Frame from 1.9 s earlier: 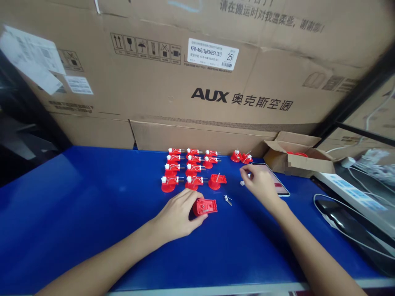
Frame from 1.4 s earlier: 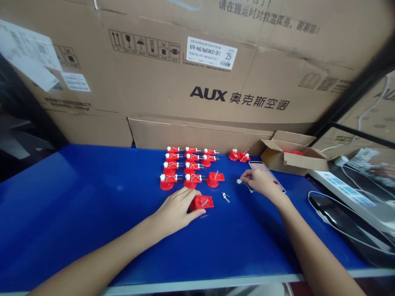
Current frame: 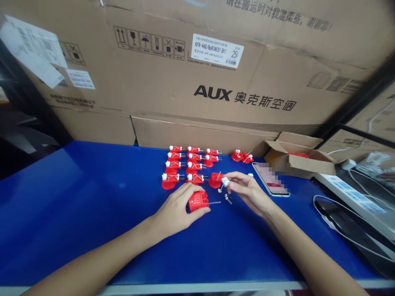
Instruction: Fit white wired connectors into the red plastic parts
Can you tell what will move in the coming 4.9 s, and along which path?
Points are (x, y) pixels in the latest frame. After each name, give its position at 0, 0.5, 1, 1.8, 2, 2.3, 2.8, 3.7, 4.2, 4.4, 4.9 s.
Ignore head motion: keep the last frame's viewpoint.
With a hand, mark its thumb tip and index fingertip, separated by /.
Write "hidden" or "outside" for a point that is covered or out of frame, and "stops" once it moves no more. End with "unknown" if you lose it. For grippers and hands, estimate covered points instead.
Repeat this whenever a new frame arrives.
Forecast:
red plastic part with round base: (199, 201) (198, 203) (199, 203) (199, 205) (199, 205) (199, 206) (199, 208) (201, 212) (201, 226) (201, 228) (202, 219)
white wired connector: (225, 182) (212, 195) (210, 198) (208, 201) (208, 202) (208, 202) (208, 205) (210, 209) (211, 223) (211, 226) (205, 223)
left hand: (207, 209)/(204, 193) (207, 210)/(205, 196) (208, 212)/(206, 196) (208, 212)/(205, 197) (208, 212)/(206, 198) (208, 213)/(206, 199) (208, 215)/(206, 202) (211, 220)/(208, 205) (211, 234)/(209, 215) (211, 237)/(210, 217) (205, 223)/(212, 215)
right hand: (228, 185)/(224, 178) (216, 200)/(212, 191) (213, 205)/(210, 194) (212, 208)/(209, 197) (211, 210)/(209, 197) (210, 210)/(210, 200) (210, 213)/(211, 203) (214, 207)/(213, 205) (214, 220)/(218, 213) (214, 223)/(219, 219) (207, 227)/(217, 223)

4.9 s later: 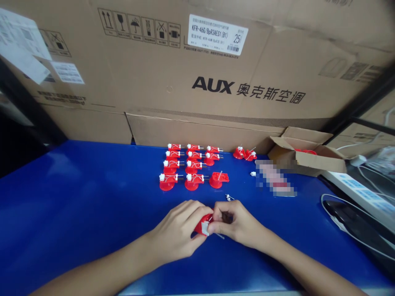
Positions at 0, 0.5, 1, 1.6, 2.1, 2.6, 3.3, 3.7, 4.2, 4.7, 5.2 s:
red plastic part with round base: (202, 224) (202, 209) (201, 207) (200, 206) (200, 206) stops
white wired connector: (206, 228) (196, 210) (195, 205) stops
left hand: (205, 228)/(213, 220) (202, 216)/(205, 204) (204, 212)/(205, 200) (205, 211)/(206, 203) unknown
right hand: (207, 233)/(219, 228) (219, 192)/(218, 197) (214, 210)/(213, 209) (215, 209)/(216, 208) (214, 208)/(215, 210) (218, 209)/(216, 214) (221, 209)/(216, 216) (218, 207)/(215, 211) (233, 193)/(233, 194) (232, 199)/(230, 198) (232, 198)/(232, 199)

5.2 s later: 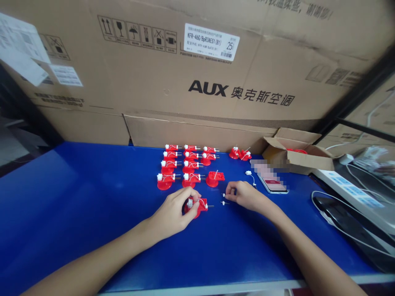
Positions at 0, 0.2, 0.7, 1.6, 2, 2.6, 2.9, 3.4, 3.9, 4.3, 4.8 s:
small white-capped metal pin: (224, 195) (224, 190) (207, 201) (209, 201) (208, 202) (206, 200) (206, 200) (205, 200) (206, 201) (206, 204) (205, 205)
left hand: (197, 203)/(197, 204) (198, 203)/(199, 204) (199, 203)/(202, 204) (200, 204)/(205, 206) (201, 205)/(205, 206) (202, 201)/(208, 203) (202, 200)/(208, 203) (201, 200)/(206, 204) (204, 198)/(206, 206) stops
right hand: (228, 196)/(227, 197) (225, 191)/(226, 193) (210, 201)/(210, 203) (211, 200)/(211, 202) (211, 202)/(210, 204) (212, 201)/(206, 200) (213, 202)/(205, 202) (213, 204)/(205, 203) (215, 205)/(205, 206) (213, 208)/(208, 208) (209, 208)/(208, 212)

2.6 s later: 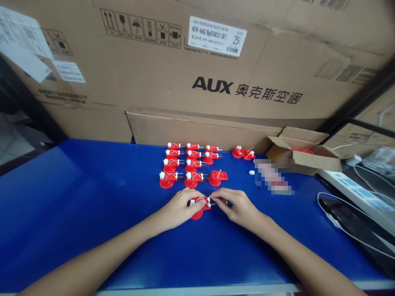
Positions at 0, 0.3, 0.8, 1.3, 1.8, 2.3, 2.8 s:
right hand: (215, 200)/(209, 200) (217, 202)/(208, 202) (216, 204)/(207, 203) (218, 205)/(208, 206) (216, 208)/(211, 208) stops

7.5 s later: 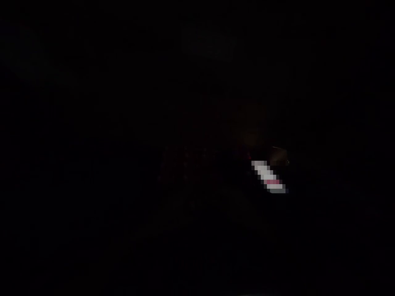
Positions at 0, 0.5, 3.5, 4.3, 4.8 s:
white wired connector: hidden hidden hidden (223, 179) (209, 198)

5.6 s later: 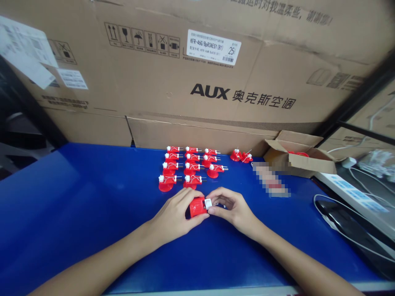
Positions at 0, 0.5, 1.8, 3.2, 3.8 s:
red plastic part with round base: (197, 207) (198, 209) (198, 231) (201, 204) (200, 204)
white wired connector: (208, 203) (207, 206) (210, 229) (194, 203) (194, 203)
left hand: (205, 214)/(204, 200) (205, 215)/(204, 202) (206, 239)/(208, 220) (200, 211)/(201, 203) (203, 211)/(205, 199)
right hand: (209, 211)/(208, 201) (208, 214)/(208, 202) (212, 229)/(214, 216) (215, 209)/(213, 200) (213, 204)/(211, 205)

